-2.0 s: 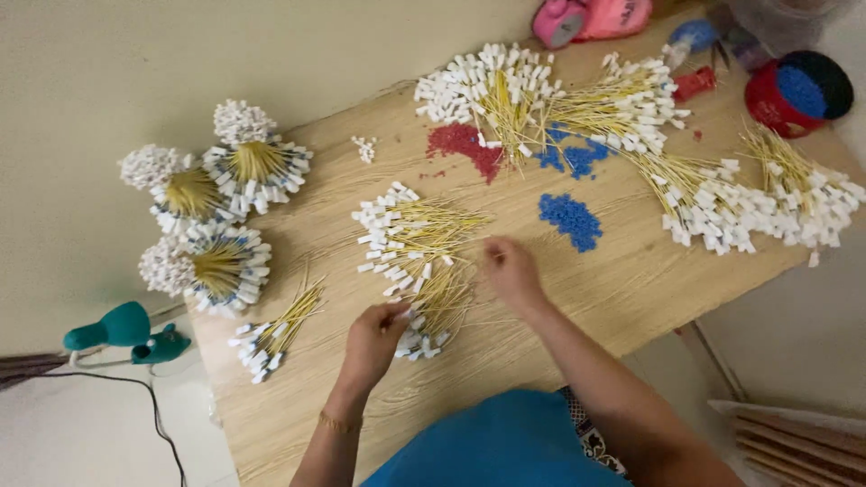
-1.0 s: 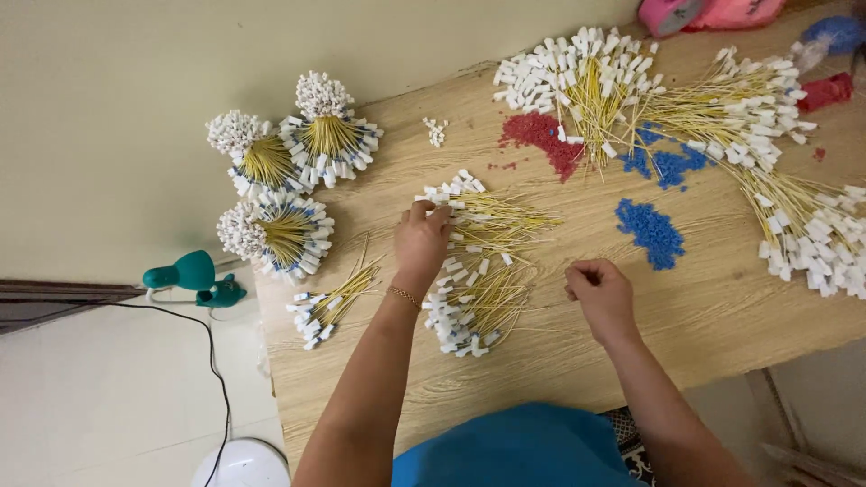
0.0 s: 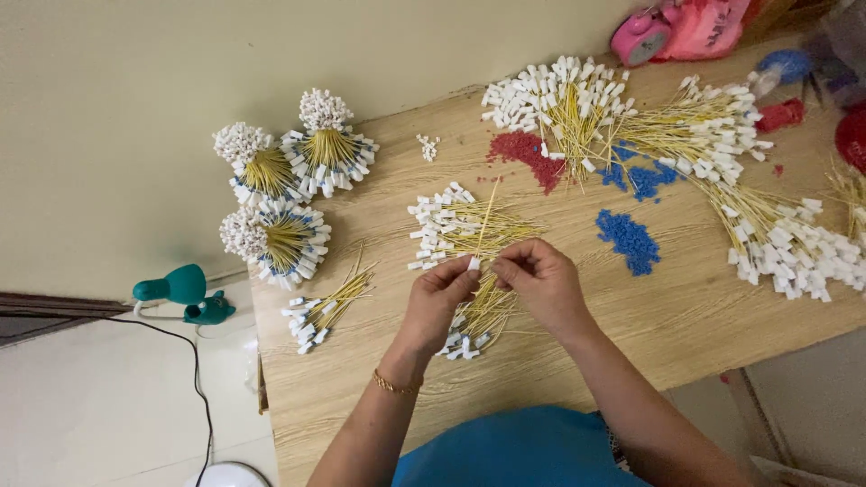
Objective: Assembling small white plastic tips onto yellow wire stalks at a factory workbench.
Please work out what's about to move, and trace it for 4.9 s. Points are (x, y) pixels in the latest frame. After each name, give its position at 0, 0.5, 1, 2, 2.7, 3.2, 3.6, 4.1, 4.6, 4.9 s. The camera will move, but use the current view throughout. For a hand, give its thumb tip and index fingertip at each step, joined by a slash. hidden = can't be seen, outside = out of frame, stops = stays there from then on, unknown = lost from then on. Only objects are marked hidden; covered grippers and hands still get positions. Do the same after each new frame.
yellow wire with white tip: (482, 234) (499, 257) (497, 251) hidden hidden hidden hidden hidden hidden hidden
yellow wire with white tip: hidden hidden hidden hidden (485, 221) (506, 261) (510, 264) (509, 267) (492, 275) (444, 307)
left hand: (475, 275)/(478, 264) (495, 310)/(495, 293) (488, 303)/(492, 284) (423, 220)/(420, 214) (468, 270)/(471, 257) (483, 300)/(490, 288) (486, 294)/(489, 283) (484, 290)/(493, 280) (475, 288)/(482, 278) (437, 312)/(436, 303)
right hand: (499, 265)/(502, 259) (502, 291)/(502, 283) (499, 305)/(489, 287) (582, 246)/(591, 246) (492, 266)/(488, 260) (494, 297)/(491, 285) (498, 302)/(491, 285) (497, 292)/(493, 283) (491, 301)/(483, 288) (584, 245)/(589, 240)

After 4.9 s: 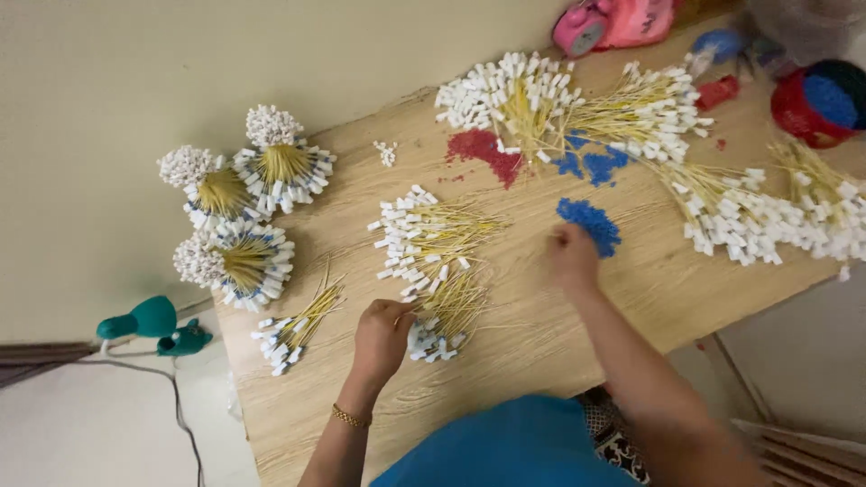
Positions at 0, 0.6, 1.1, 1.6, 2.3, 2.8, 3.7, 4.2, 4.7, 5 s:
yellow wire with white tip: hidden hidden (420, 229) (454, 244) (449, 260) (437, 286) hidden hidden hidden hidden
yellow wire with white tip: hidden hidden hidden hidden hidden hidden hidden (421, 233) (446, 237) (450, 249)
left hand: (411, 315)/(410, 307) (395, 226)/(395, 215) (411, 239)/(410, 235) (426, 295)/(440, 317) (443, 310)/(447, 305) (425, 299)/(420, 307) (414, 230)/(412, 218) (420, 237)/(416, 231) (441, 278)/(439, 267) (443, 297)/(442, 281)
right hand: (552, 236)/(556, 230) (551, 234)/(559, 232) (484, 244)/(477, 242) (455, 290)/(451, 282) (451, 308)/(440, 294) (475, 273)/(470, 261) (569, 242)/(578, 239) (563, 242)/(573, 244) (471, 263)/(470, 257) (441, 285)/(442, 278)

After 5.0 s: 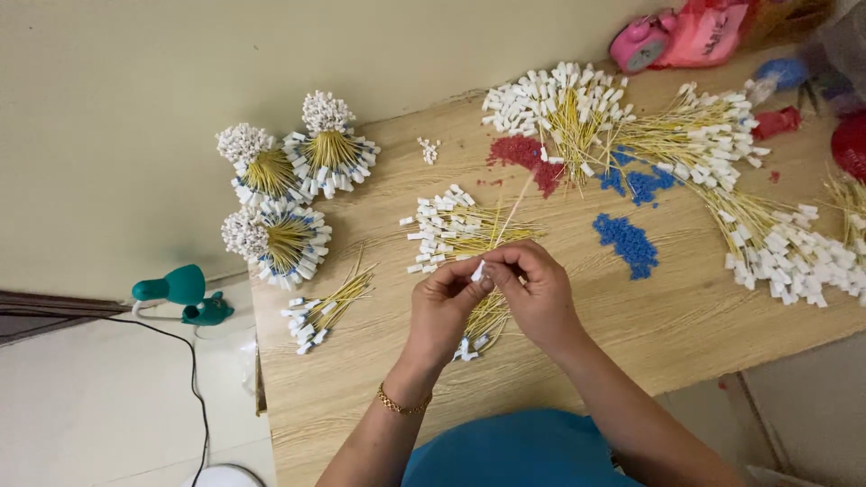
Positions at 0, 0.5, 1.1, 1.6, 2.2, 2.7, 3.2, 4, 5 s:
yellow wire with white tip: (499, 234) (508, 247) (443, 312) hidden hidden hidden hidden hidden hidden
yellow wire with white tip: hidden hidden hidden hidden (415, 237) (449, 269) (493, 255) (471, 307) hidden
left hand: (486, 281)/(486, 265) (491, 296)/(491, 276) (447, 321)/(446, 300) (404, 230)/(396, 218) (411, 243)/(402, 236) (446, 290)/(444, 279) (477, 301)/(479, 285) (466, 328)/(467, 315) (407, 266)/(400, 254)
right hand: (489, 268)/(490, 261) (497, 288)/(492, 273) (567, 245)/(570, 239) (581, 226)/(592, 227) (566, 251)/(567, 246) (543, 252)/(543, 252) (485, 287)/(484, 282) (504, 327)/(496, 314) (565, 291)/(568, 282)

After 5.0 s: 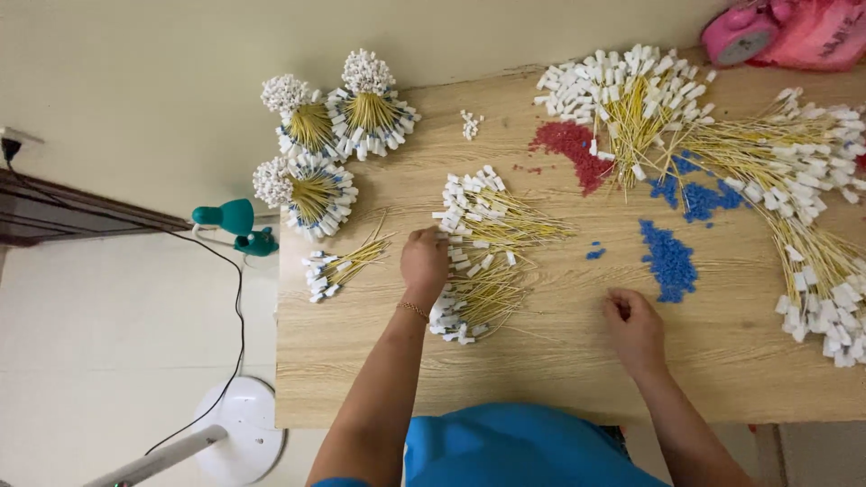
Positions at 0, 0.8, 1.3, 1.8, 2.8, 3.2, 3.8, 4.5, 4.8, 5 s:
yellow wire with white tip: hidden hidden hidden (528, 262) (537, 271) (506, 310) hidden hidden hidden hidden
left hand: (442, 239)/(437, 226) (446, 250)/(443, 247) (452, 252)/(444, 249) (496, 296)/(500, 277) (516, 311)/(517, 293) (498, 315)/(501, 304) (468, 262)/(467, 254) (479, 252)/(475, 247) (481, 253)/(474, 249) (475, 254)/(468, 247)
right hand: (605, 303)/(612, 293) (543, 294)/(539, 286) (532, 302)/(528, 294) (513, 301)/(512, 294) (526, 310)/(520, 291) (515, 328)/(507, 308) (606, 272)/(613, 263) (608, 265)/(614, 258) (598, 259)/(606, 258) (609, 245)/(612, 253)

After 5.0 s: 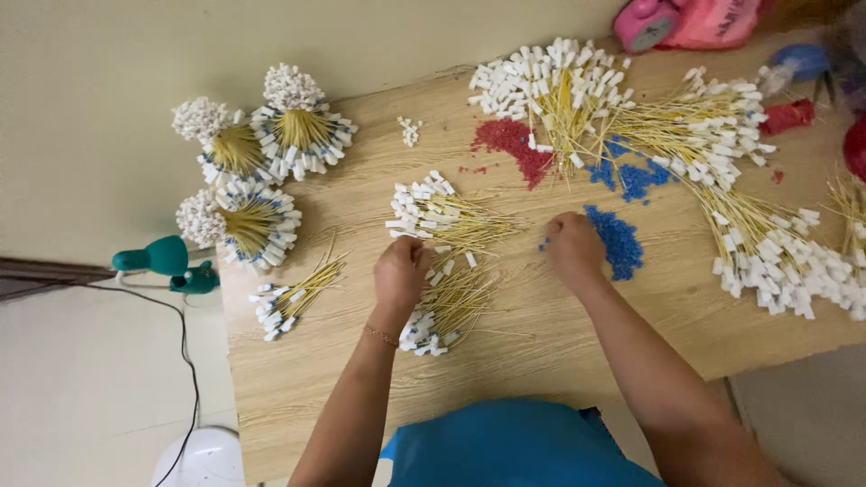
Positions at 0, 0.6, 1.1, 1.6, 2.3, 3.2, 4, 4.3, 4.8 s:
yellow wire with white tip: (433, 250) (460, 227) (499, 261) (505, 259) (484, 282) hidden hidden hidden hidden
yellow wire with white tip: hidden hidden hidden hidden hidden hidden (448, 231) (451, 231) (494, 226)
left hand: (426, 251)/(418, 245) (450, 282)/(445, 265) (482, 309)/(480, 290) (483, 296)/(480, 276) (481, 294)/(484, 280) (432, 266)/(428, 261) (442, 271)/(440, 261) (445, 276)/(447, 266) (477, 282)/(478, 267)
right hand: (553, 221)/(557, 227) (477, 268)/(473, 259) (487, 293)/(484, 287) (492, 288)/(486, 273) (493, 296)/(482, 280) (552, 239)/(559, 246) (551, 241)/(559, 242) (553, 232)/(561, 233) (487, 273)/(485, 265)

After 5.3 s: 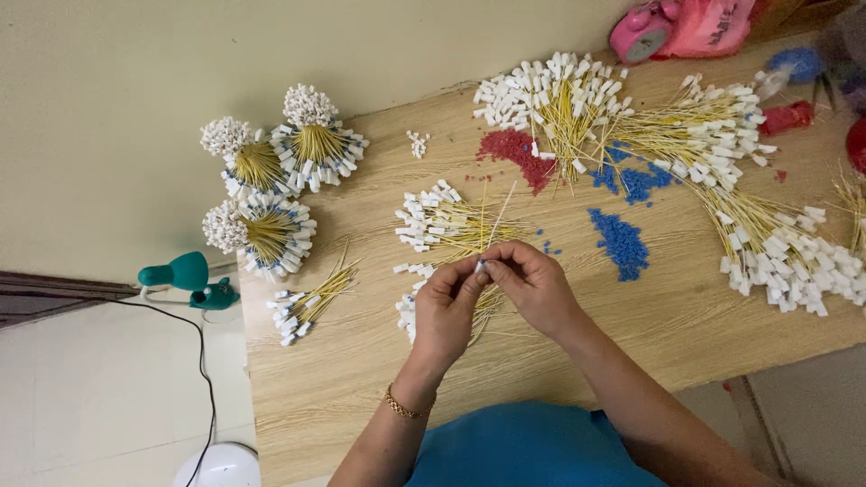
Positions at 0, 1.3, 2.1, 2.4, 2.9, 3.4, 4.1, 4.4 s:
bunch of yellow wires with white tips: (451, 221) (451, 221) (433, 220) (428, 204) stops
bunch of yellow wires with white and blue tips: (480, 308) (480, 308) (480, 308) (480, 308) (412, 304) (434, 309) (309, 336) (306, 356)
left hand: (485, 277)/(484, 262) (452, 278)/(446, 271) (403, 252)/(395, 247) (396, 249)/(389, 231) (383, 301)/(376, 284) (459, 337)/(438, 289) (315, 351)/(310, 322) (399, 285)/(383, 249)
right hand: (491, 265)/(485, 259) (543, 244)/(554, 246) (473, 263)/(458, 264) (475, 250)/(451, 231) (480, 352)/(446, 281) (478, 321)/(470, 286) (525, 300)/(526, 275) (553, 278)/(558, 255)

